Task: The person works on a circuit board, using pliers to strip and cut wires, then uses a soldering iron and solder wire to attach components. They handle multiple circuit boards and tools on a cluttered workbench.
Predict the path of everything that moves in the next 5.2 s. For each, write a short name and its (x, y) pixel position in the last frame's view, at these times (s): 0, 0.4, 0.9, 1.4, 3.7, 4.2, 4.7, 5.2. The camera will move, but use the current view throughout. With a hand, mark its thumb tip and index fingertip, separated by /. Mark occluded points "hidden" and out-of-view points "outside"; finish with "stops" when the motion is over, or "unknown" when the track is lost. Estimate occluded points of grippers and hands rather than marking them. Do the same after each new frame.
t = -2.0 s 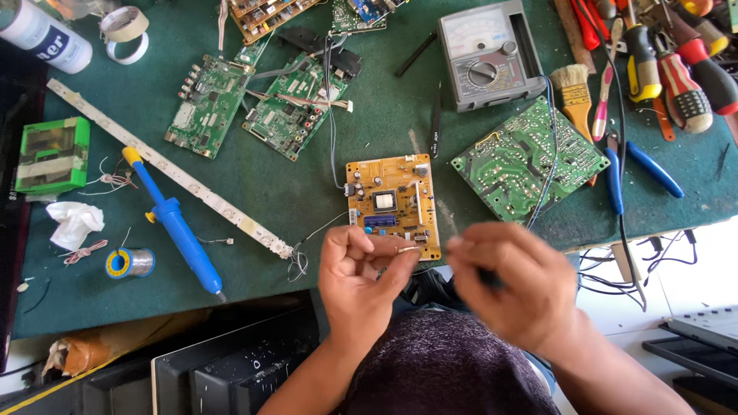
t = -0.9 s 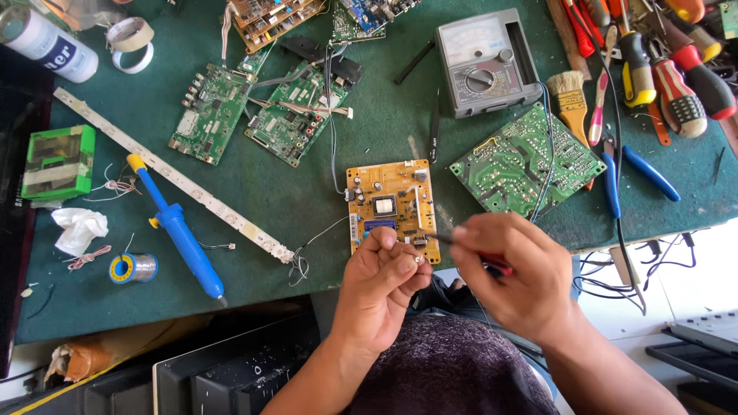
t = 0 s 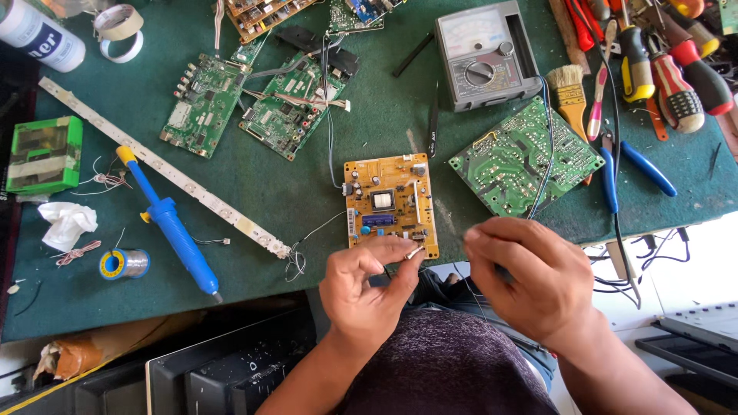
small white fuse with wire leads: (415, 251) (418, 252) (421, 253) hidden hidden hidden hidden (279, 276)
red and black needle-nose pliers: hidden hidden hidden hidden hidden hidden outside (514, 230)
red and black utility knife: (498, 270) (499, 268) (478, 270) hidden hidden hidden (643, 129) (643, 129)
left hand: (421, 261)/(378, 271) (424, 259)/(383, 268) (420, 258)/(389, 243) (402, 264)/(388, 243) unknown
right hand: (473, 241)/(472, 240) (472, 236)/(471, 235) (459, 263)/(464, 253) (507, 208)/(506, 207) outside outside outside (535, 264)/(523, 256)

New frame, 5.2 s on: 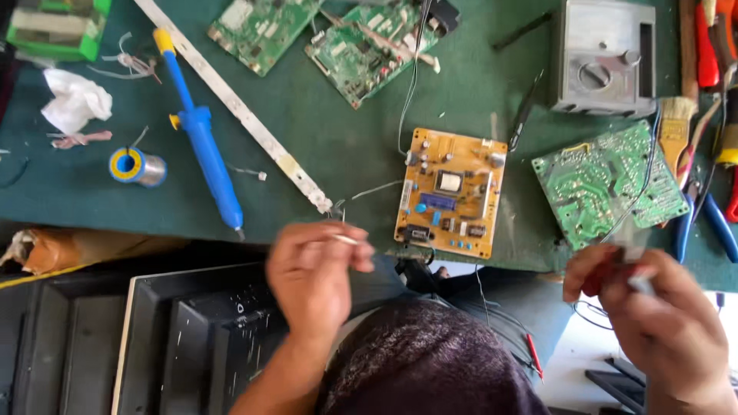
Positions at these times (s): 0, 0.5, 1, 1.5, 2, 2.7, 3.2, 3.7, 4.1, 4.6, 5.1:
small white fuse with wire leads: (346, 240) (414, 267) (426, 276) (422, 247) (418, 204) (412, 209) (414, 210) (414, 208) (415, 207) (417, 209) (424, 201)
red and black needle-nose pliers: (611, 265) (500, 286) (502, 285) (498, 259) (474, 203) (453, 204) (448, 208) (444, 207) (443, 207) (443, 210) (456, 200)
left hand: (345, 243)/(336, 242) (408, 267)/(406, 263) (421, 276)/(418, 266) (407, 263)/(396, 236) (377, 209)/(390, 207) (381, 207)/(393, 207) (383, 206)/(399, 207) (381, 206)/(396, 208) (380, 204)/(397, 207) (381, 205)/(398, 208) (382, 201)/(398, 196)
right hand: (625, 306)/(614, 295) (502, 309)/(506, 295) (502, 307)/(506, 294) (498, 280)/(514, 272) (472, 214)/(497, 208) (457, 204)/(492, 215) (479, 209)/(490, 225) (469, 212)/(483, 225) (470, 212)/(487, 229) (472, 214)/(485, 230) (485, 205)/(498, 220)

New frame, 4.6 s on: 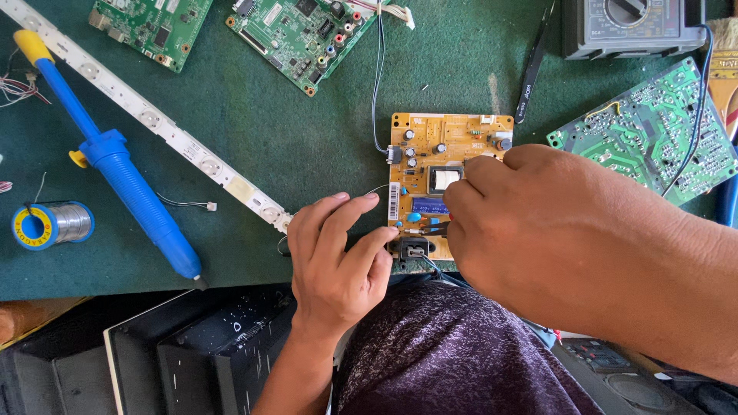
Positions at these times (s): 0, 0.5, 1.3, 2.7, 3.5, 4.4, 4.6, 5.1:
small white fuse with wire leads: (412, 231) (419, 225) hidden (617, 385) (585, 349) (595, 343) stops
red and black needle-nose pliers: (445, 228) (461, 218) (729, 284) (619, 354) (636, 362) (645, 346) (644, 342) (653, 346)
left hand: (366, 235)/(388, 236) (366, 232)/(385, 225) (465, 298)/(463, 287) (607, 409)/(599, 371) (581, 361)/(563, 325) (583, 349)/(565, 317) stops
right hand: (483, 232)/(502, 248) (501, 224)/(519, 240) outside/(673, 276) (647, 387)/(603, 379) (664, 413)/(632, 373) (652, 386)/(638, 352) (645, 384)/(644, 351) (647, 383)/(658, 356)

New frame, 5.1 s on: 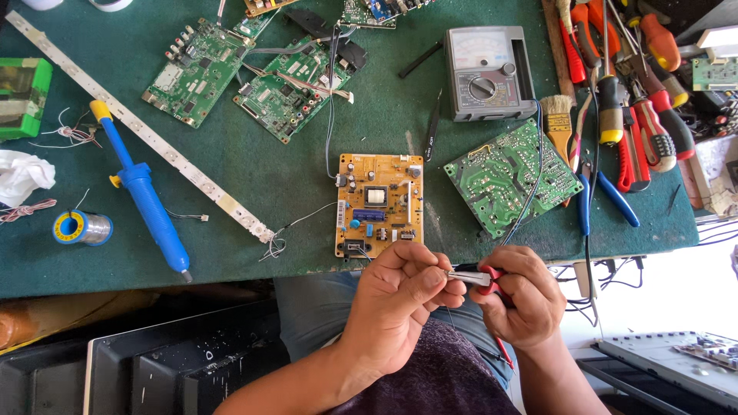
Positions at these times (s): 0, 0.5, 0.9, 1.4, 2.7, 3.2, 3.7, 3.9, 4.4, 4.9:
small white fuse with wire leads: (447, 274) (448, 274) (448, 275) (448, 276) (455, 279) (455, 280) (454, 278) (453, 279) (453, 285) (432, 266)
left hand: (439, 277)/(430, 262) (438, 277)/(428, 261) (438, 277)/(427, 262) (438, 278)/(428, 263) (446, 281)/(435, 266) (447, 287)/(434, 269) (445, 283)/(437, 266) (444, 283)/(435, 259) (445, 286)/(435, 263) (437, 277)/(412, 261)
right hand: (479, 299)/(499, 293) (478, 298)/(486, 293) (478, 298)/(488, 294) (477, 301)/(490, 292) (483, 299)/(499, 294) (483, 302)/(490, 297) (485, 301)/(479, 299) (485, 303)/(482, 302) (485, 307)/(495, 300) (496, 292)/(473, 298)

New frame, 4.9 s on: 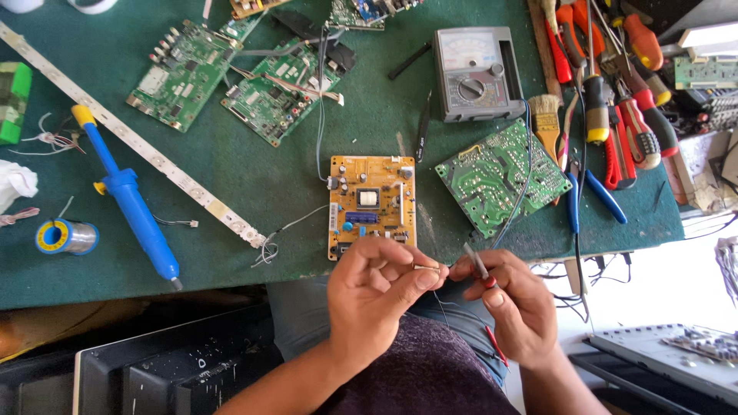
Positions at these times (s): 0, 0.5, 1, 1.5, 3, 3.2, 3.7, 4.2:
small white fuse with wire leads: (427, 269) (417, 260) (420, 264) (425, 266) (445, 290) (406, 269) (331, 227) (333, 228)
red and black needle-nose pliers: (488, 280) (449, 286) (452, 288) (458, 290) (481, 299) (511, 282) (468, 234) (381, 201)
left hand: (431, 279)/(406, 264) (422, 272)/(395, 270) (426, 273)/(399, 275) (427, 277)/(406, 271) (435, 292)/(418, 269) (387, 271)/(383, 260) (322, 236)/(325, 224) (322, 237)/(325, 221)
right hand: (490, 293)/(468, 299) (462, 301)/(434, 319) (464, 302)/(441, 323) (469, 306)/(455, 323) (494, 307)/(479, 327) (513, 298)/(490, 299) (468, 257)/(477, 241) (383, 219)/(396, 194)

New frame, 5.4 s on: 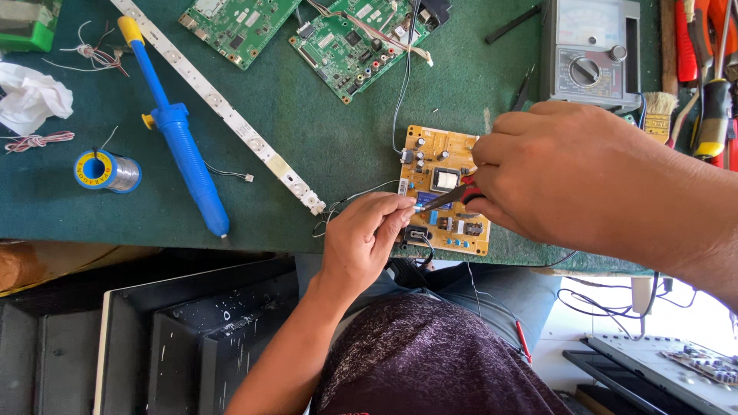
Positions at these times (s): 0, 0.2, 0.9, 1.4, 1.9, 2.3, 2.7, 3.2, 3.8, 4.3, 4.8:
red and black needle-nose pliers: (467, 191) (467, 192) (447, 206) hidden hidden hidden hidden hidden hidden hidden hidden
left hand: (405, 214)/(410, 201) (406, 212)/(410, 201) (379, 201)/(382, 190) (382, 198)/(384, 191) (384, 196)/(386, 191) (403, 206)/(410, 202) (398, 214)/(408, 205) (401, 211)/(401, 218) (413, 215)/(408, 214) (411, 216)/(413, 209) (408, 218)/(420, 210)
right hand: (466, 209)/(511, 193) (463, 211)/(509, 198) (495, 202)/(501, 222) (479, 215)/(491, 231) (475, 215)/(488, 237) (464, 220)/(486, 243) (463, 221)/(485, 244) (460, 225)/(481, 251) (472, 229)/(494, 249) (475, 221)/(494, 243) (469, 231)/(494, 251)

